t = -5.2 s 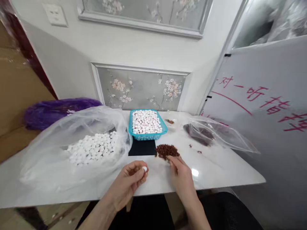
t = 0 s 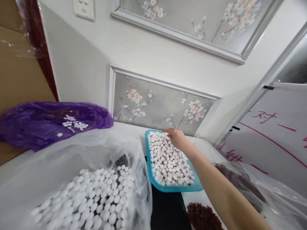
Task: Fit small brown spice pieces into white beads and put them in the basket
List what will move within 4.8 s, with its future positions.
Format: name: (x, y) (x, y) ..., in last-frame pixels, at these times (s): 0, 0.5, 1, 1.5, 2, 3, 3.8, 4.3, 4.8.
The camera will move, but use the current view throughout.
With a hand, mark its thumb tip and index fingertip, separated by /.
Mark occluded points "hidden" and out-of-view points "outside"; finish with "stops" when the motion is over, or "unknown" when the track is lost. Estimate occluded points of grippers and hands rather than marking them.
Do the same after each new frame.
right hand: (169, 135)/(162, 132) (208, 169)/(196, 165) outside outside outside outside outside outside outside

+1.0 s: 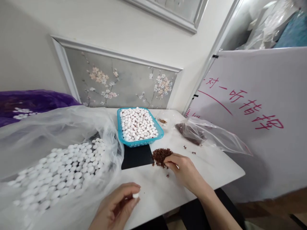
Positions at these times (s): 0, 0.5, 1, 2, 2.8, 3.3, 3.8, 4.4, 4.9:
white bead: (136, 195) (138, 192) (143, 194) (149, 200) (150, 201) (150, 199) (146, 193) hidden hidden
small brown spice piece: hidden hidden (152, 193) hidden hidden (152, 199) (146, 196) hidden hidden
left hand: (138, 202)/(140, 193) (143, 195)/(142, 189) (144, 190)/(146, 192) (148, 196)/(150, 199) (148, 198)/(144, 188) (149, 196)/(144, 190) (144, 188)/(144, 185) (143, 135)/(137, 126) (86, 169)/(96, 161)
right hand: (172, 162)/(165, 166) (173, 175)/(166, 179) (156, 193)/(154, 197) (154, 196)/(153, 205) (155, 203)/(142, 203) (155, 200)/(144, 200) (164, 178)/(157, 166) (160, 172)/(154, 176) (163, 171)/(157, 168)

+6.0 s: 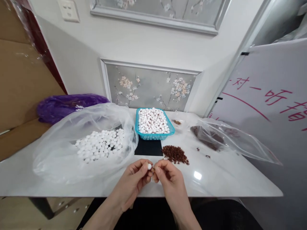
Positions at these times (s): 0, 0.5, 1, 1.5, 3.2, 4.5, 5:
white bead: hidden hidden hidden hidden hidden (145, 165) (152, 168)
left hand: (149, 163)/(153, 169) (150, 167)/(152, 171) (152, 169)/(153, 172) (153, 167)/(155, 167) (151, 124)/(149, 118) (147, 168)/(144, 167) (152, 171)/(155, 165)
right hand: (156, 166)/(155, 173) (156, 168)/(156, 176) (156, 169)/(157, 177) (156, 169)/(152, 166) (170, 162)/(165, 165) (171, 162)/(167, 159) (163, 170)/(161, 170)

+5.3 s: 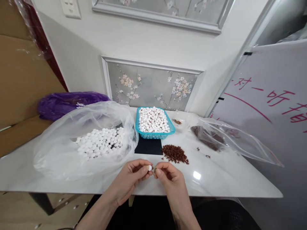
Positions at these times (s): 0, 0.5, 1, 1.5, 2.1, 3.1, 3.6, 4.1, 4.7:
left hand: (150, 167)/(152, 167) (150, 167)/(152, 168) (150, 168)/(151, 168) (150, 169)/(150, 170) (152, 171)/(147, 163) (147, 166)/(149, 166) (151, 162)/(153, 159) (131, 131)/(136, 128) (124, 144)/(127, 141)
right hand: (157, 170)/(156, 171) (155, 170)/(154, 176) (154, 169)/(153, 176) (151, 168)/(155, 169) (153, 174)/(145, 169) (165, 159)/(160, 157) (167, 162)/(162, 165) (164, 164)/(161, 166) (166, 164)/(163, 165)

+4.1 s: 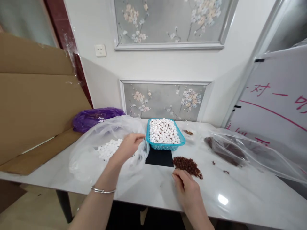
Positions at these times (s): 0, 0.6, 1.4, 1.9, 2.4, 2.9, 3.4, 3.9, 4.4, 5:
small brown spice piece: hidden (173, 175) (163, 176) (164, 176) hidden hidden hidden hidden hidden hidden
left hand: (143, 141)/(148, 138) (138, 152)/(140, 150) (161, 174)/(162, 177) (162, 177)/(162, 177) (163, 176)/(163, 176) (165, 179)/(164, 168) (166, 181)/(165, 174) (165, 179)/(165, 173) (164, 177)/(165, 177) (168, 134)/(163, 127)
right hand: (176, 176)/(173, 177) (177, 176)/(175, 177) (168, 178)/(167, 185) (168, 178)/(167, 185) (166, 177)/(166, 182) (166, 182)/(158, 176) (166, 183)/(158, 182) (170, 181)/(164, 174) (191, 175)/(185, 171) (181, 176)/(176, 168)

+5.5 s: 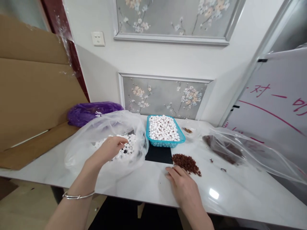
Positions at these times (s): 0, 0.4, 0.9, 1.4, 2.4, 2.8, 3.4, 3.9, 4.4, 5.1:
white bead: hidden hidden (161, 172) (161, 173) (162, 175) (163, 176) (165, 180) (165, 181) (165, 180) (164, 178)
left hand: (125, 145)/(130, 145) (130, 148)/(133, 151) (162, 172)/(164, 172) (161, 170)/(163, 175) (165, 174)/(163, 176) (163, 174)/(162, 169) (167, 179)/(165, 173) (168, 180)/(165, 174) (170, 182)/(167, 175) (166, 177)/(165, 177)
right hand: (172, 173)/(167, 171) (175, 172)/(169, 171) (173, 171)/(169, 173) (167, 174)/(166, 181) (166, 176)/(166, 181) (167, 178)/(159, 172) (167, 183)/(159, 176) (168, 183)/(160, 177) (170, 182)/(160, 179) (171, 181)/(163, 174)

